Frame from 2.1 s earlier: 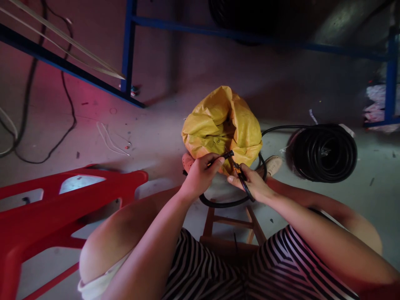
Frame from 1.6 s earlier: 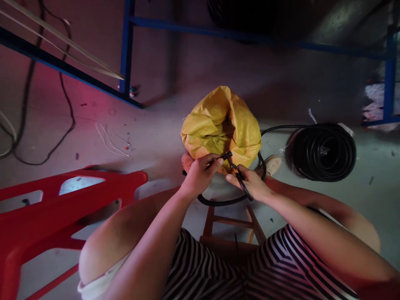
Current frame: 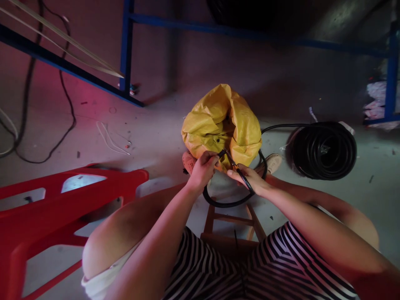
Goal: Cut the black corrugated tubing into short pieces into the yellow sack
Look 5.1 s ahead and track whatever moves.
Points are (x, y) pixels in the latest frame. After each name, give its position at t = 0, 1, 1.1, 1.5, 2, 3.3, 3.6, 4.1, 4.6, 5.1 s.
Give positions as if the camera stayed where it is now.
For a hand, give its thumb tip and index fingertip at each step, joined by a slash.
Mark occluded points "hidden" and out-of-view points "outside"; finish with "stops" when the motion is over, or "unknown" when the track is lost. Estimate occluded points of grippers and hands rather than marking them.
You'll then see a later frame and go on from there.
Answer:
black corrugated tubing: (214, 158) (216, 159) (216, 159) (215, 160) (215, 161) (226, 164) (223, 151) stops
black-handled scissors: (239, 172) (238, 172) (238, 173) (238, 174) (236, 177) (257, 151) (250, 159) (240, 169) stops
left hand: (219, 157)/(217, 158) (220, 161)/(219, 158) (220, 161)/(219, 158) (220, 161)/(219, 159) (219, 163)/(218, 160) (236, 166)/(231, 166) (224, 148)/(217, 159) (226, 149)/(219, 159) stops
right hand: (226, 172)/(234, 177) (224, 175)/(232, 177) (224, 176)/(232, 177) (223, 175)/(234, 180) (223, 178)/(234, 185) (238, 157)/(246, 152) (237, 156)/(241, 163) (227, 171)/(231, 175) stops

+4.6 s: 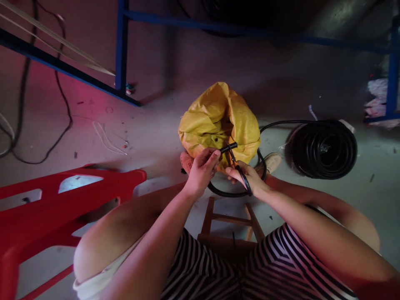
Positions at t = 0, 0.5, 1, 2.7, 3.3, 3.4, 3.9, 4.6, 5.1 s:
left hand: (223, 150)/(218, 158) (222, 149)/(217, 158) (222, 150)/(218, 158) (219, 149)/(214, 158) stops
right hand: (224, 169)/(230, 173) (223, 168)/(228, 172) (223, 168)/(225, 174) (225, 165)/(231, 170) stops

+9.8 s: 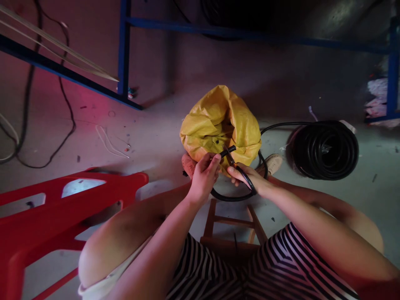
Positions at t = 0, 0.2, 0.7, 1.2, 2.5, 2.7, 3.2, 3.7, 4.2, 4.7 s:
black corrugated tubing: (222, 154) (222, 154) (222, 154) (222, 154) (221, 154) (219, 155) (218, 160) (219, 164) (217, 161) (216, 160)
black-handled scissors: (238, 169) (238, 169) (238, 169) (238, 169) (238, 170) (237, 171) (236, 175) (235, 179) (234, 177) (235, 173)
left hand: (222, 154)/(218, 164) (222, 154)/(217, 164) (222, 153)/(217, 164) (222, 153)/(217, 164) (222, 154)/(216, 164) (220, 155)/(214, 164) (220, 158)/(213, 168) (219, 161)/(212, 171) (217, 158)/(212, 167) (218, 158)/(212, 166)
right hand: (226, 168)/(230, 175) (226, 168)/(231, 175) (226, 168)/(231, 175) (226, 168)/(231, 175) (225, 168)/(233, 179) (223, 171)/(234, 181) (223, 175)/(234, 185) (222, 178)/(233, 188) (221, 177)/(232, 186) (224, 170)/(233, 182)

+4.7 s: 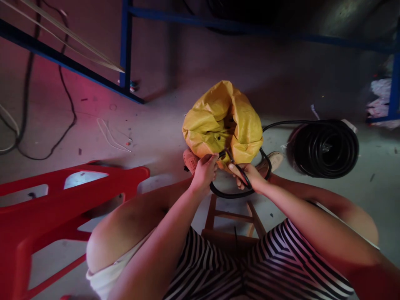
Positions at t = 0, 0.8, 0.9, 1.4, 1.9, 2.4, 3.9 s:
black corrugated tubing: (219, 156) (223, 159) (219, 155) (223, 154) (226, 154) stops
black-handled scissors: (238, 169) (261, 145) (256, 147) (248, 172) (249, 170) (248, 170) (245, 173)
left hand: (222, 154)/(215, 162) (227, 163)/(226, 163) (221, 161)/(221, 160) (226, 159)/(220, 159) (229, 156)/(225, 158) (227, 155)/(226, 158) (227, 156)/(224, 162)
right hand: (227, 166)/(235, 178) (243, 142)/(247, 149) (246, 146)/(245, 157) (240, 178)/(242, 180) (236, 173)/(243, 176) (235, 174)/(241, 177) (231, 174)/(241, 180)

